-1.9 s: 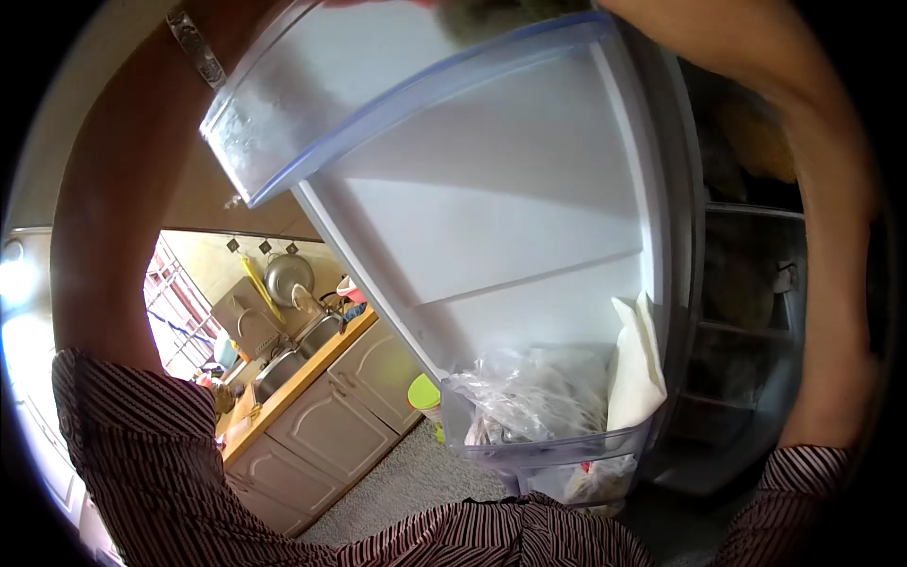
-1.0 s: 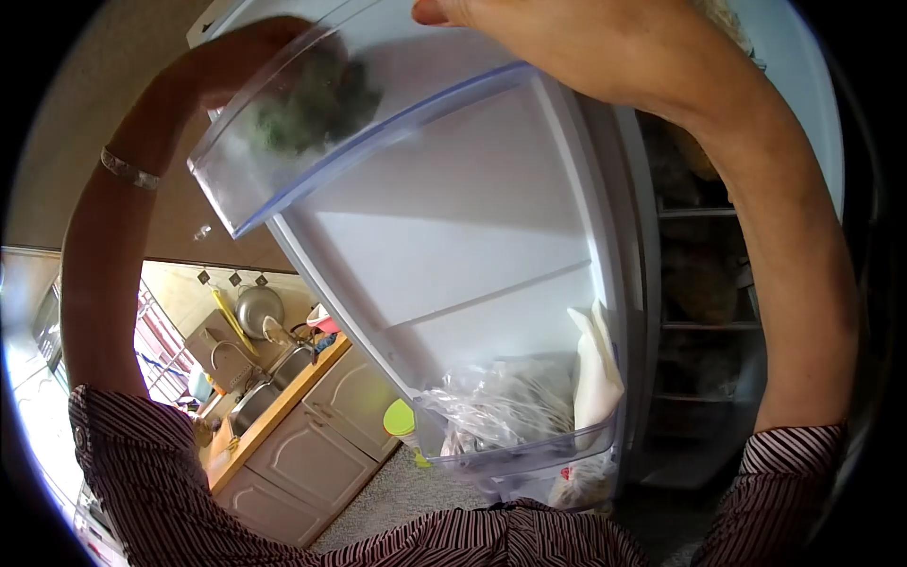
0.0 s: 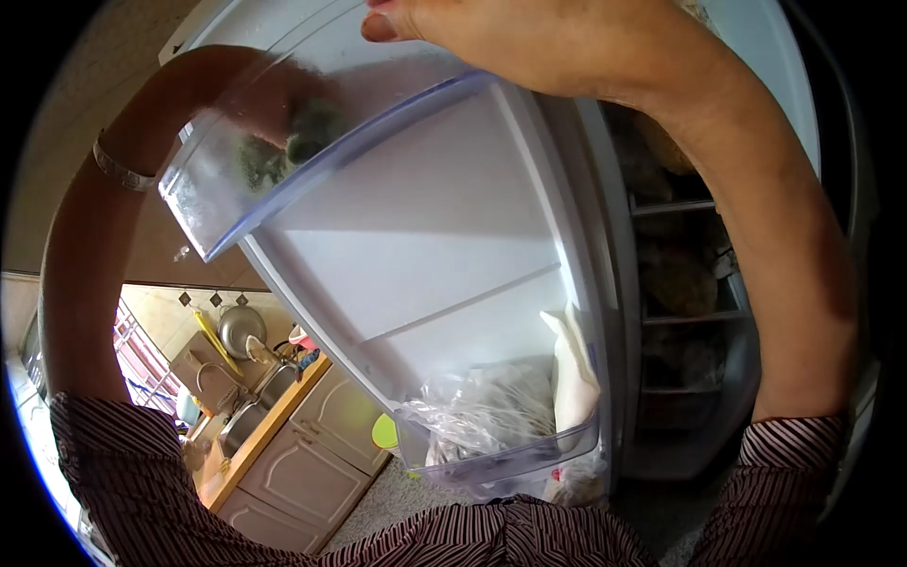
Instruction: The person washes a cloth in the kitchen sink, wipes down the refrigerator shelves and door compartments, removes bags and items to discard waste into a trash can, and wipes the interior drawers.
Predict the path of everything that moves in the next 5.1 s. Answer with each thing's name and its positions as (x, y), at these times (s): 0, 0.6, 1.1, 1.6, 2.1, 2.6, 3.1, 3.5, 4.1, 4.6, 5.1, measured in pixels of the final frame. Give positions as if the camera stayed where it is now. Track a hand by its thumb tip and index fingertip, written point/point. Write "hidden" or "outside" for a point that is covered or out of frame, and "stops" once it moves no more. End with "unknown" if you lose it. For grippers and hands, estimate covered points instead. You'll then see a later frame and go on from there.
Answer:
green cleaning cloth: (288, 142) (383, 90) (321, 138) (257, 49) outside (255, 46) outside (305, 85) (541, 195) (651, 278) outside
refrigerator door: (418, 248) (418, 248) (418, 248) (418, 248) (418, 248) (325, 267) (337, 268) (339, 287) (365, 267) (336, 265) (329, 269)
left hand: (290, 136)/(328, 109) (331, 97)/(361, 65) (288, 144)/(347, 106) (237, 36)/(246, 53) (157, 142)/(163, 138) (182, 173)/(220, 148) (196, 167)/(226, 147) (205, 175)/(228, 153) (208, 184)/(235, 160) (196, 169)/(229, 152) (191, 170)/(224, 152)
right hand: outside/(438, 21) outside/(406, 6) (374, 20)/outside (245, 2)/outside outside (236, 54)/(243, 26) outside (299, 91)/(294, 85) (500, 22)/outside (669, 270)/(653, 249) outside

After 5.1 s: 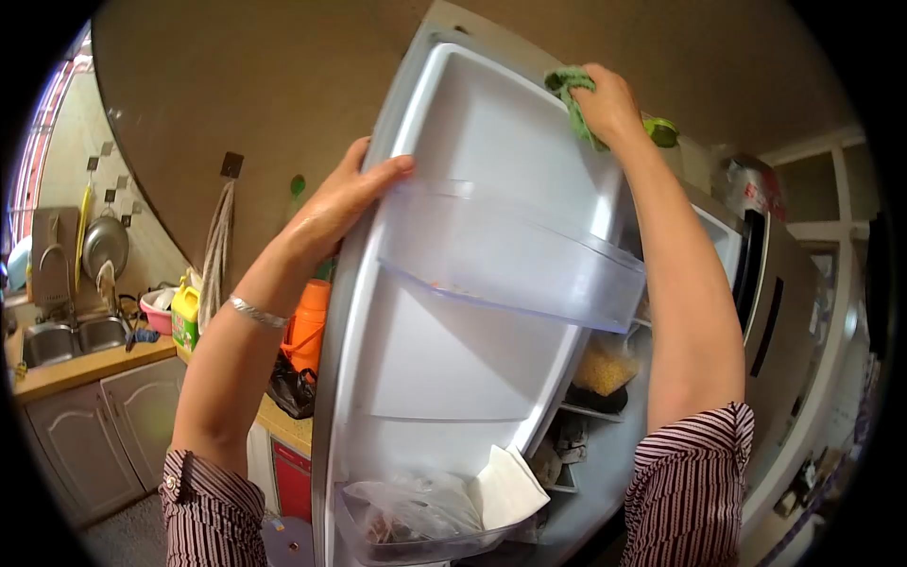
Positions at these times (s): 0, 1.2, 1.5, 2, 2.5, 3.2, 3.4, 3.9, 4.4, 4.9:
green cleaning cloth: (574, 102) (323, 408) (331, 396) (336, 437) (495, 400) (560, 506) (553, 523) (548, 539) outside outside
refrigerator door: (461, 361) (400, 399) (400, 399) (412, 382) (413, 403) (398, 394) stops
left hand: (411, 159)/(386, 152) (232, 328)/(282, 310) (257, 414)/(278, 391) (325, 466)/(311, 423) (319, 459)/(305, 423) (292, 492)/(295, 483) (296, 486)/(298, 476) (387, 466)/(407, 440) (389, 474)/(407, 444) outside
right hand: (573, 86)/(576, 74) (313, 455)/(305, 449) (358, 415)/(327, 405) (367, 454)/(358, 450) (506, 409)/(497, 401) (567, 490)/(568, 486) (576, 497)/(573, 491) (575, 520)/(569, 517) outside outside

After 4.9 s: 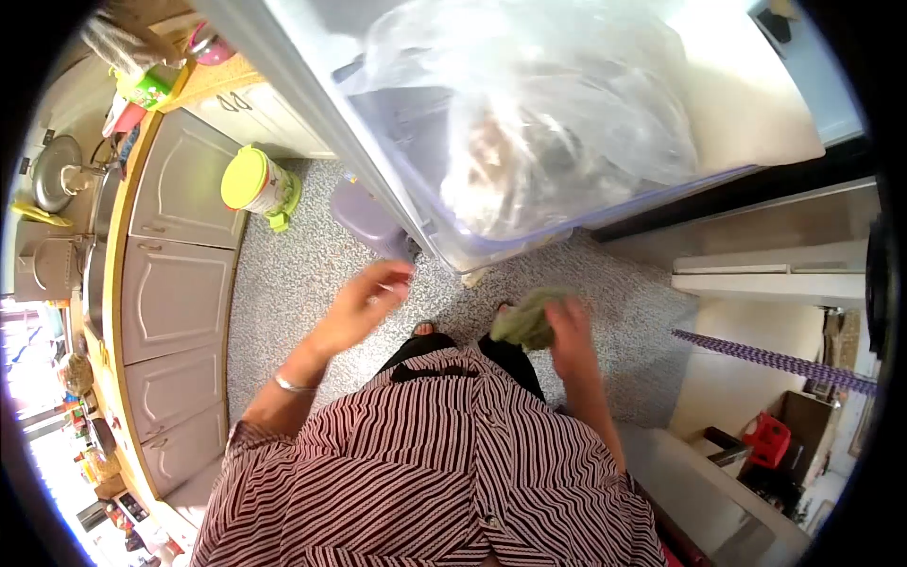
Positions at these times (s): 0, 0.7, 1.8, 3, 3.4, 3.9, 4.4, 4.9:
green cleaning cloth: (527, 320) (439, 314) (526, 255) (642, 339) (698, 412) (718, 434) (740, 479) (732, 334)
clear plastic bag of food: (539, 128) (539, 128) (539, 128) (568, 112) (562, 118) (573, 117) (585, 122) (556, 135)
white plastic bag with red print: (505, 237) (505, 237) hidden (650, 293) (702, 332) (738, 334) (768, 344) (748, 111)
left hand: (405, 294)/(412, 274) (439, 305)/(457, 275) (410, 298)/(418, 265) (661, 159)/(707, 90) (624, 125)/(647, 75) (647, 122)/(675, 57) (641, 112)/(652, 61) (669, 66)/(657, 51)
right hand: (549, 307)/(544, 290) (438, 316)/(441, 265) (509, 201)/(516, 192) (674, 298)/(676, 291) (742, 366)/(749, 327) (780, 384)/(795, 333) unknown

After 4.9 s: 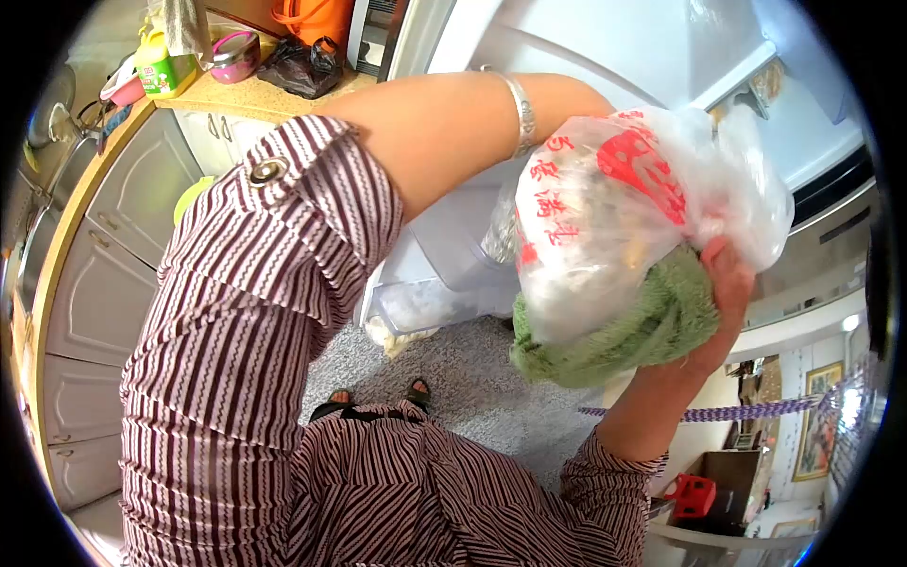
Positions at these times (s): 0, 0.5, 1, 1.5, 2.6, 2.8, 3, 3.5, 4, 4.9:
green cleaning cloth: (624, 333) (634, 365) (514, 375) (424, 331) (368, 429) (355, 425) (362, 424) (386, 418) (398, 419) (427, 391)
clear plastic bag of food: (503, 227) (546, 216) (581, 226) (581, 226) hidden hidden hidden hidden hidden hidden
white plastic bag with red print: (631, 213) (684, 244) (507, 331) (406, 303) (422, 292) stops
purple plastic stool: (325, 274) (325, 274) (325, 274) (325, 274) (325, 274) (358, 329) (348, 326) (342, 367) (344, 419) (343, 398)
left hand: (592, 184)/(586, 173) (664, 153)/(646, 168) (559, 207)/(599, 157) (342, 295)/(354, 268) (337, 335)/(343, 328) (334, 318)/(339, 313) (331, 316)/(335, 312) (350, 391)/(353, 386) (366, 447)/(374, 443) (372, 307)/(363, 303)
right hand: (725, 245)/(710, 199) (742, 308)/(731, 257) (533, 328)/(537, 308) (429, 296)/(437, 285) (379, 416)/(376, 415) (365, 413)/(362, 412) (371, 412)/(368, 411) (396, 409)/(394, 407) (410, 412)/(409, 410) (439, 383)/(437, 380)

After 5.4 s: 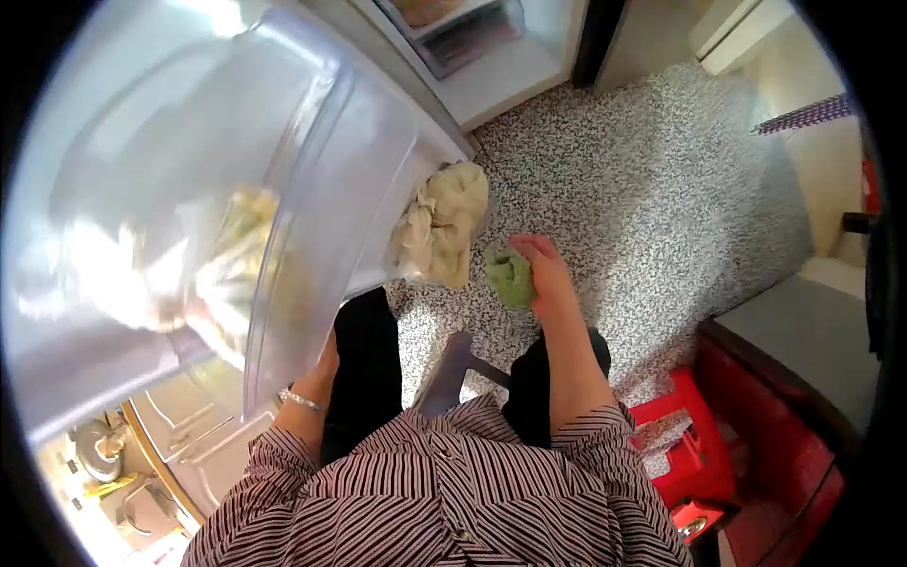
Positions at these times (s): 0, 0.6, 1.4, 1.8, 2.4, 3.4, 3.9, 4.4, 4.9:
green cleaning cloth: (510, 278) (416, 378) (474, 350) (519, 302) (509, 329) (503, 339) (501, 344) (479, 412) (491, 344)
cream cloth: (444, 224) (444, 224) (444, 224) (444, 224) (446, 223) (426, 368) (419, 374) (437, 406) (422, 396)
beige cloth: hidden hidden hidden hidden hidden (450, 201) (432, 254) (404, 377) (405, 350)
left hand: (323, 293)/(315, 287) (377, 384)/(388, 352) (416, 392)/(405, 350) (452, 272)/(441, 215) (421, 255)/(418, 225) (450, 228)/(443, 197) (406, 245)/(413, 237) (406, 341)/(409, 324) (424, 271)/(429, 231)
right hand: (520, 241)/(513, 239) (417, 358)/(414, 342) (477, 322)/(473, 314) (547, 254)/(540, 253) (502, 287)/(505, 262) (444, 383)/(438, 343) (440, 386)/(424, 337) (447, 408)/(440, 366) (439, 396)/(431, 356)

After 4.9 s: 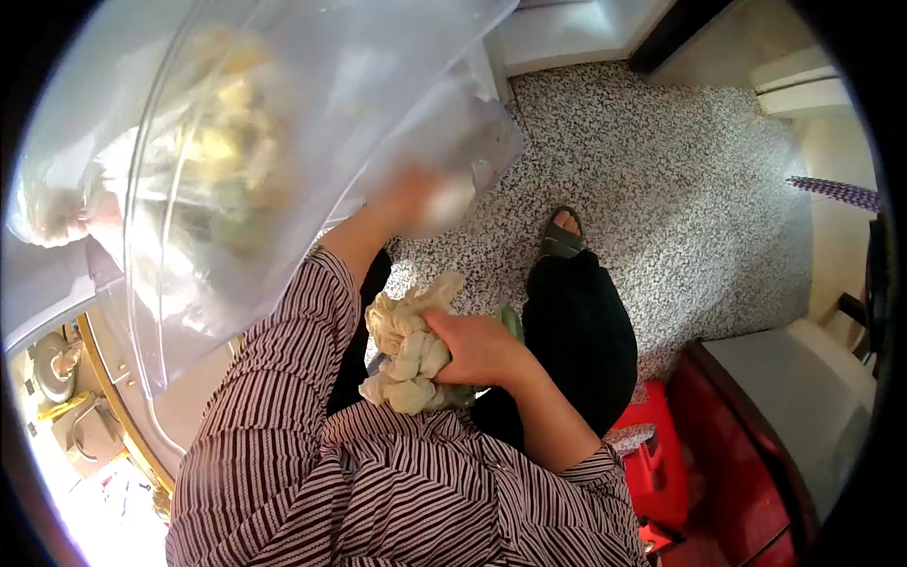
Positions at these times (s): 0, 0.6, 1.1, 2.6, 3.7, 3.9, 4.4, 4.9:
green cleaning cloth: (507, 323) (498, 370) (483, 374) (457, 387) (478, 327) (445, 350) (473, 310) (498, 273)
cream cloth: (408, 366) (423, 363) (450, 311) (435, 307) (438, 270) (437, 272) (445, 263) (445, 257)
beige cloth: (404, 312) (402, 325) (455, 293) (445, 284) (518, 260) (527, 254) (553, 240) (511, 221)
white wrapped lump of food: (448, 198) (438, 191) (273, 428) (137, 481) (233, 397) (234, 396) (267, 377) hidden
left hand: (431, 216)/(447, 171) (430, 216)/(417, 165) (227, 447)/(263, 403) (133, 486)/(135, 453) (208, 419)/(232, 384) (211, 420)/(230, 388) (227, 395)/(260, 371) (241, 393)/(266, 363)
right hand: (435, 375)/(431, 323) (442, 377)/(435, 321) (451, 357)/(457, 291) (430, 362)/(460, 305) (458, 311)/(500, 253) (425, 329)/(465, 272) (492, 252)/(497, 240) (512, 243)/(514, 233)

